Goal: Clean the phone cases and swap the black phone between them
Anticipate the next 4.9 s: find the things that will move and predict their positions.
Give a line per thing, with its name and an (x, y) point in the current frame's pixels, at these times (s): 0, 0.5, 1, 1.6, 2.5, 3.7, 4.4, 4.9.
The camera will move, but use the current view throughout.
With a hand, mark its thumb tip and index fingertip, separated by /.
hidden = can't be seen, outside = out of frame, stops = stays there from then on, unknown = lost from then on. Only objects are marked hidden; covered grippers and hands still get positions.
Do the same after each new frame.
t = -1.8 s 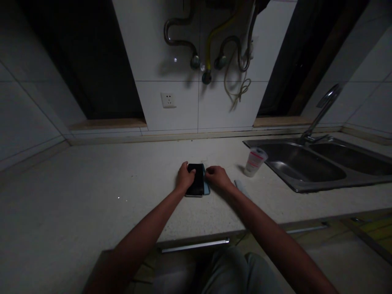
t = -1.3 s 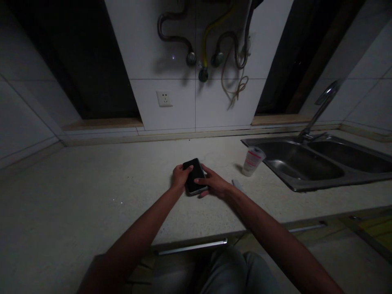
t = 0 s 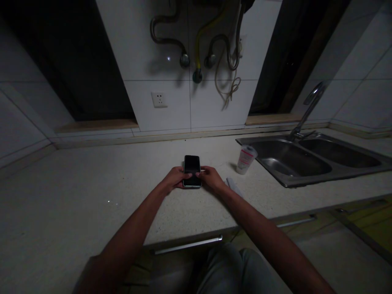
blue cartoon phone case: (192, 185) (195, 189) (192, 191) (191, 192) (192, 188) (188, 192) (190, 186) (189, 188)
left hand: (194, 175)/(190, 175) (187, 171)/(185, 179) (170, 170)/(169, 172) (187, 171)/(180, 177) (186, 165)/(197, 164) (175, 159)/(193, 163) (179, 163)/(181, 164) (175, 162)/(184, 166)
right hand: (196, 174)/(196, 169) (197, 176)/(196, 178) (212, 167)/(210, 171) (197, 175)/(198, 173) unknown

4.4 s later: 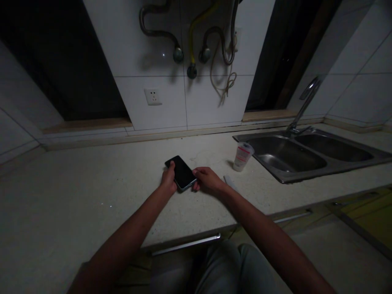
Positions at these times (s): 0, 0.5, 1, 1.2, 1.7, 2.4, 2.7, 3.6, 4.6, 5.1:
black smartphone: (181, 172) (181, 173) (185, 166) (185, 169) (186, 169) (184, 175) (184, 175) (171, 172) (170, 171) (169, 176)
blue cartoon phone case: (186, 185) (186, 187) (191, 162) (188, 163) (189, 165) (182, 166) (190, 165) (195, 172) (190, 174) (192, 177)
left hand: (175, 162)/(177, 163) (171, 161)/(180, 166) (192, 163)/(181, 160) (195, 166)/(185, 164) (193, 174)/(189, 162) (184, 175)/(186, 169) (182, 172)/(187, 169) (178, 173)/(167, 166) (178, 170)/(168, 166) (180, 167)/(178, 159)
right hand: (190, 172)/(192, 179) (190, 172)/(189, 179) (193, 171)/(193, 172) (193, 174)/(191, 174) (192, 181)/(189, 183) (192, 181)/(183, 173) (199, 170)/(194, 165) (205, 174)/(206, 176) (198, 179)/(199, 178) (254, 154)/(253, 152)

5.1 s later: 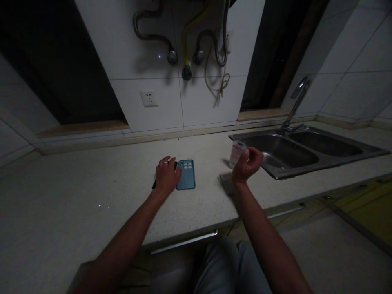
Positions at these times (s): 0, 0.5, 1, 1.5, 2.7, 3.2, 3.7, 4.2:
clear bottle with pink label: (237, 154) (236, 155) (209, 164) (210, 167) (214, 160) (227, 155) (229, 155) (231, 155)
white wipe cloth: (227, 185) (227, 185) (227, 185) (227, 185) (227, 185) (227, 185) (231, 187) (208, 172)
left hand: (177, 167)/(175, 159) (192, 173)/(195, 167) (205, 175)/(198, 162) (205, 175)/(204, 166) (203, 172)/(201, 159) (198, 182)/(202, 177) (228, 183)/(224, 178) (203, 165)/(208, 164)
right hand: (247, 152)/(247, 150) (229, 157)/(234, 155) (210, 167)/(208, 162) (212, 162)/(212, 161) (229, 151)/(227, 151) (239, 150)/(236, 152) (244, 150)/(239, 153) (243, 151)/(241, 152)

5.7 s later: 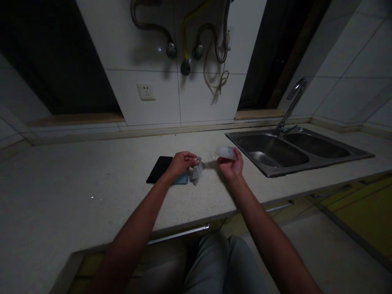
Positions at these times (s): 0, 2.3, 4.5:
left hand: (199, 163)/(198, 159) (197, 165)/(204, 163) (188, 151)/(198, 156)
right hand: (234, 149)/(233, 150) (219, 151)/(220, 151) unknown

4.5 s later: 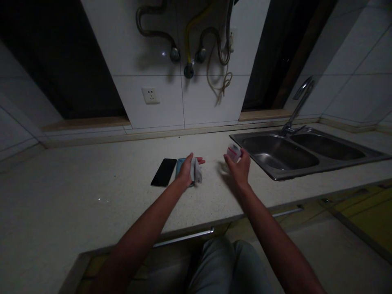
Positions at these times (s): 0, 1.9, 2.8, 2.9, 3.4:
blue cartoon phone case: (182, 170) (191, 173) (199, 176) (199, 177) (190, 169)
white wipe cloth: (196, 171) (199, 165) (201, 157) (197, 156) (188, 172)
left hand: (192, 154)/(202, 158) (192, 158)/(193, 161) (195, 157)/(202, 158) (194, 158)/(202, 158) (182, 157)/(196, 155)

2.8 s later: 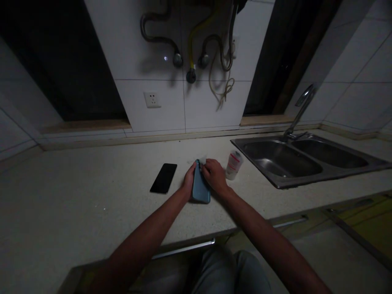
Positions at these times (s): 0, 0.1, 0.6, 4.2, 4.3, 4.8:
blue cartoon phone case: (200, 183) (200, 184) (191, 175) (198, 173) (198, 174) (198, 179)
white wipe cloth: (203, 163) (199, 162) (190, 179) (213, 187) (214, 189) (214, 178)
left hand: (196, 163)/(204, 164) (196, 163)/(204, 164) (183, 162)/(197, 160) (190, 156)/(190, 159) (190, 156)/(192, 158) (193, 164)/(197, 162)
right hand: (202, 165)/(201, 170) (198, 170)/(196, 175) (193, 185)/(202, 193) (199, 172)/(199, 170) (201, 170)/(199, 168) (213, 157)/(208, 166)

